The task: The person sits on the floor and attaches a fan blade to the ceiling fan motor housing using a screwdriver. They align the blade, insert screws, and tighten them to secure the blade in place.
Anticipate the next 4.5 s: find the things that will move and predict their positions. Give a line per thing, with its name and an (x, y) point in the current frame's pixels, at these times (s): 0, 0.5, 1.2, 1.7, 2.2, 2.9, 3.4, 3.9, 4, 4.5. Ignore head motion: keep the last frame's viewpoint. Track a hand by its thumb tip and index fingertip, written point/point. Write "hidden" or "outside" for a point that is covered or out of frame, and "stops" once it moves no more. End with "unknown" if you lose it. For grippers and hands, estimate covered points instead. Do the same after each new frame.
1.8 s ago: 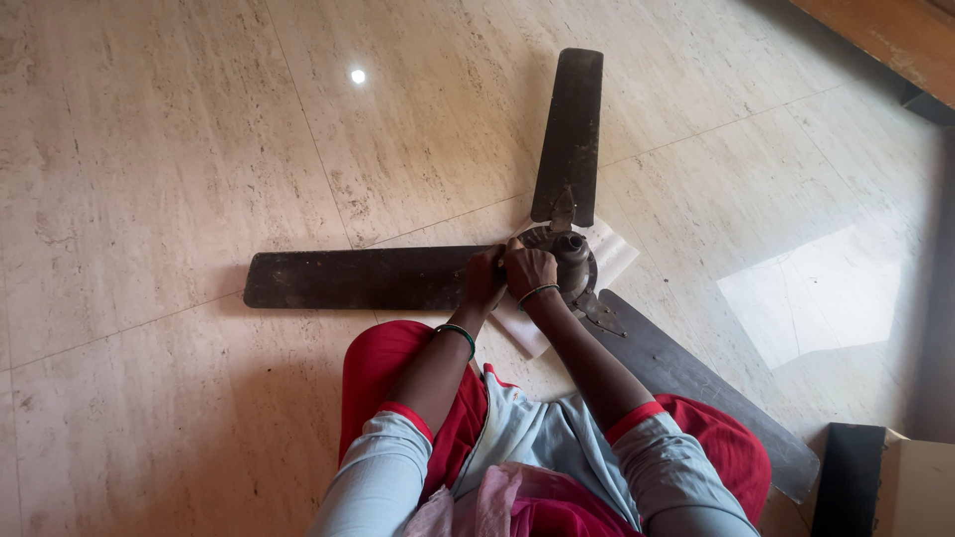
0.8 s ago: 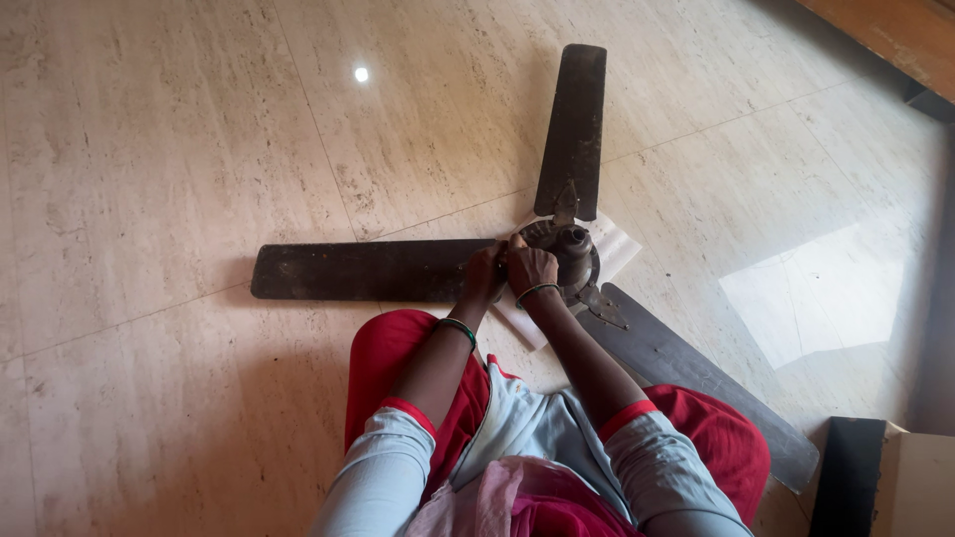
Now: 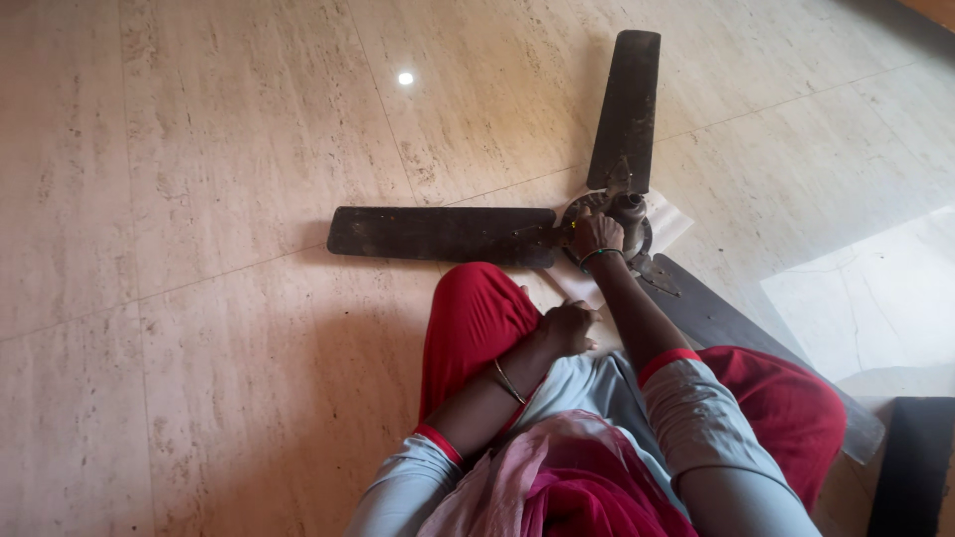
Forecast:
yellow-handled screwdriver: (575, 225) (603, 204) (588, 204) (583, 196) (595, 217) (615, 252) (590, 285) (586, 306) (586, 308) (575, 314)
dark brown fan blade: (443, 236) (443, 236) (443, 236) (443, 236) (435, 231) (419, 223) stops
left hand: (594, 348)/(596, 319) (591, 345)/(588, 341) (568, 388)/(572, 375) (568, 372)/(567, 357) (524, 277)/(514, 253) (547, 256)/(548, 258) (537, 245)/(554, 250) (536, 241)/(550, 250) (536, 243)/(546, 253) (571, 282)/(561, 273)
right hand: (581, 227)/(586, 217) (583, 228)/(587, 222) (570, 223)/(574, 218) (565, 218)/(566, 219) (545, 224)/(550, 227) (617, 256)/(623, 255) (593, 289)/(598, 289) (579, 308)/(598, 318) (578, 312)/(598, 323) (576, 323)/(587, 325)

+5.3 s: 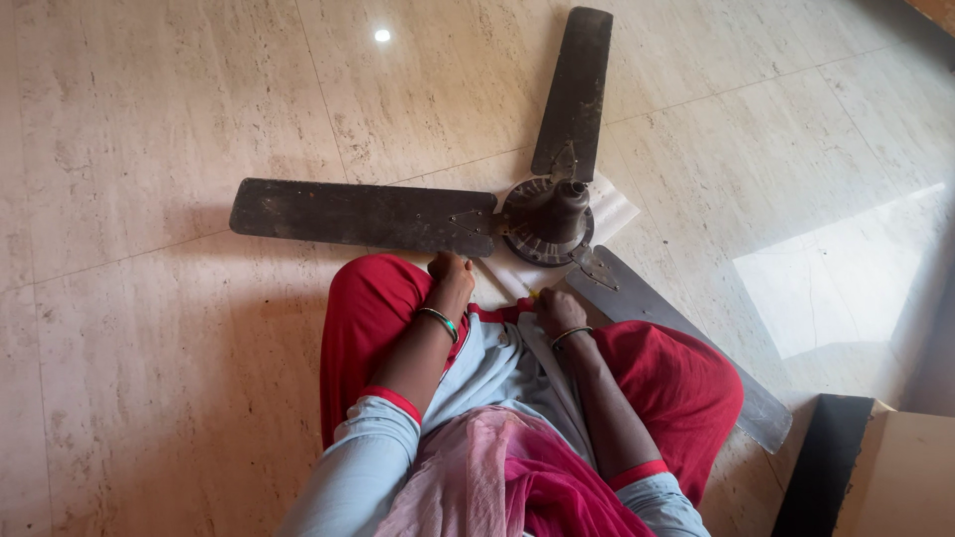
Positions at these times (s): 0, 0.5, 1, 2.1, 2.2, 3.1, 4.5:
yellow-handled screwdriver: (534, 295) (603, 246) (590, 249) (586, 249) (586, 248) (596, 248) (594, 248)
dark brown fan blade: (364, 215) (372, 212) (362, 214) (365, 229) stops
small metal screw: hidden hidden hidden hidden hidden (462, 215) (484, 224)
left hand: (448, 251)/(453, 247) (440, 249)/(444, 245) (444, 253)/(444, 247) (452, 252)/(448, 250) (452, 253)/(450, 251) (465, 210)/(466, 205) (484, 225)/(481, 218)
right hand: (539, 296)/(544, 301) (599, 247)/(600, 264) (587, 250)/(588, 266) (582, 252)/(582, 269) (581, 253)/(582, 270) (589, 248)/(592, 262) (586, 251)/(593, 255)

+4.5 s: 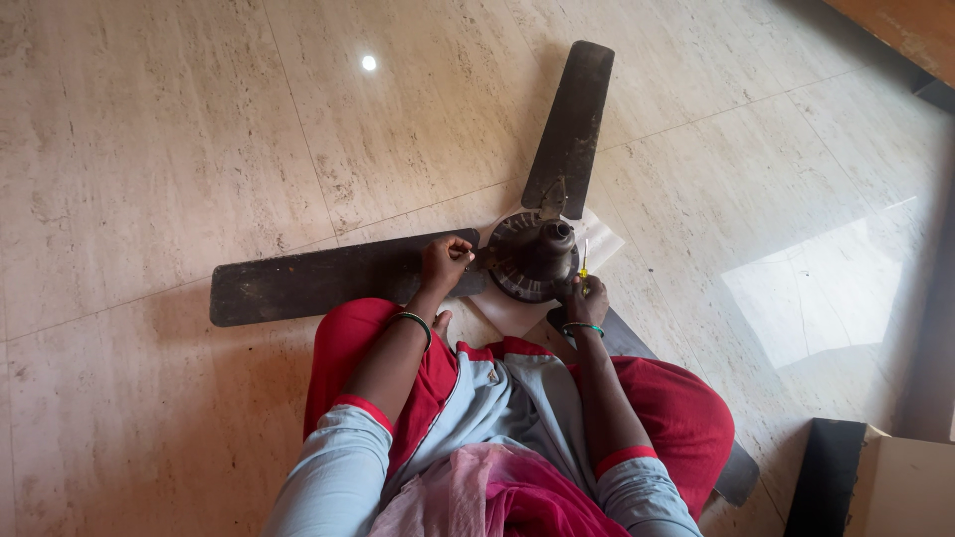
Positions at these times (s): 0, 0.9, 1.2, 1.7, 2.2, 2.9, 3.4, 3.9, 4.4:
yellow-handled screwdriver: (583, 272) (578, 272) (578, 272) (563, 251) (526, 269) (507, 259) (505, 258) stops
small metal screw: (472, 254) (495, 260) (496, 263) (494, 266) (490, 265) hidden hidden hidden hidden
left hand: (472, 254)/(468, 247) (496, 261)/(498, 253) (495, 266)/(498, 260) (495, 269)/(495, 263) (492, 267)/(494, 246) (494, 269)/(495, 246) (493, 269)/(496, 249) stops
right hand: (575, 275)/(582, 278) (573, 280)/(581, 280) (576, 279)/(585, 278) (580, 265)/(587, 259) (535, 271)/(545, 254) (516, 260)/(515, 244) (509, 261)/(511, 242) (513, 261)/(510, 235) (504, 255)/(498, 238)

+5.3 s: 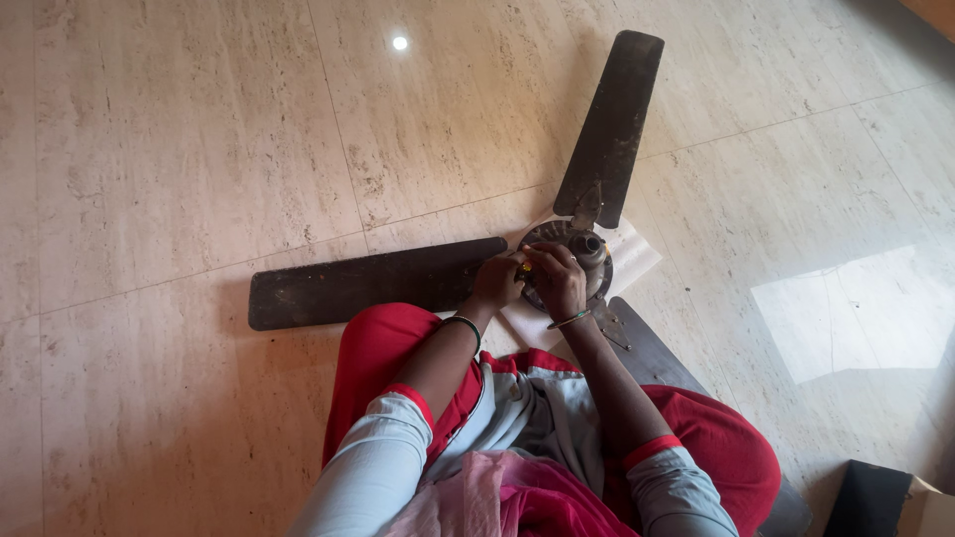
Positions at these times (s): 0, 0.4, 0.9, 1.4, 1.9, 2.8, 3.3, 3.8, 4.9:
left hand: (523, 280)/(524, 261) (533, 266)/(528, 259) (531, 267)/(532, 255) (519, 303)/(510, 268) (531, 292)/(531, 253) (532, 267)/(526, 254) stops

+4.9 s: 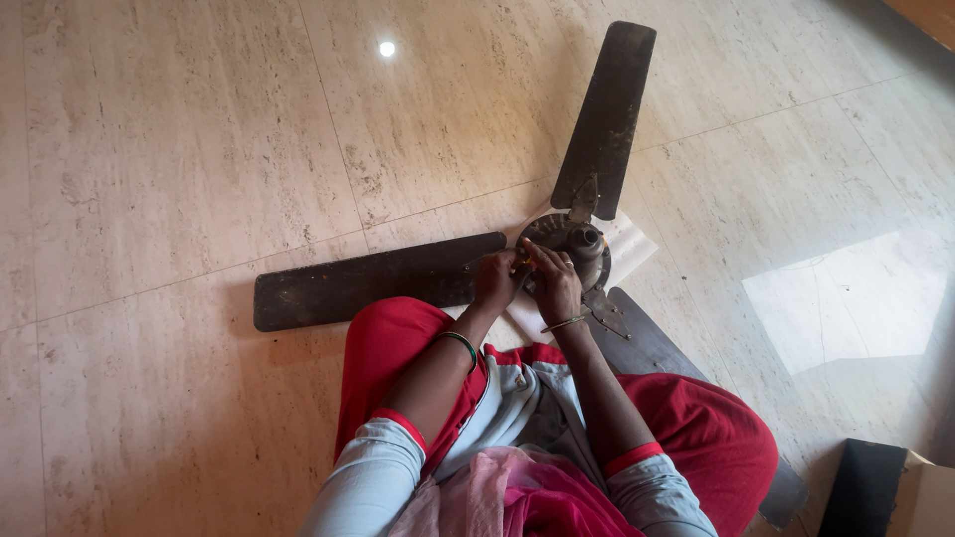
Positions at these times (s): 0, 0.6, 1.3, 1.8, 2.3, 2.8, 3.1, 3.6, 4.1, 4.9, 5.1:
right hand: (539, 273)/(526, 240) (545, 275)/(536, 247) (529, 268)/(521, 249) (524, 264)/(517, 252) (529, 265)/(520, 252) (529, 257)/(531, 254) (531, 266)/(525, 240) (532, 259)/(534, 248) stops

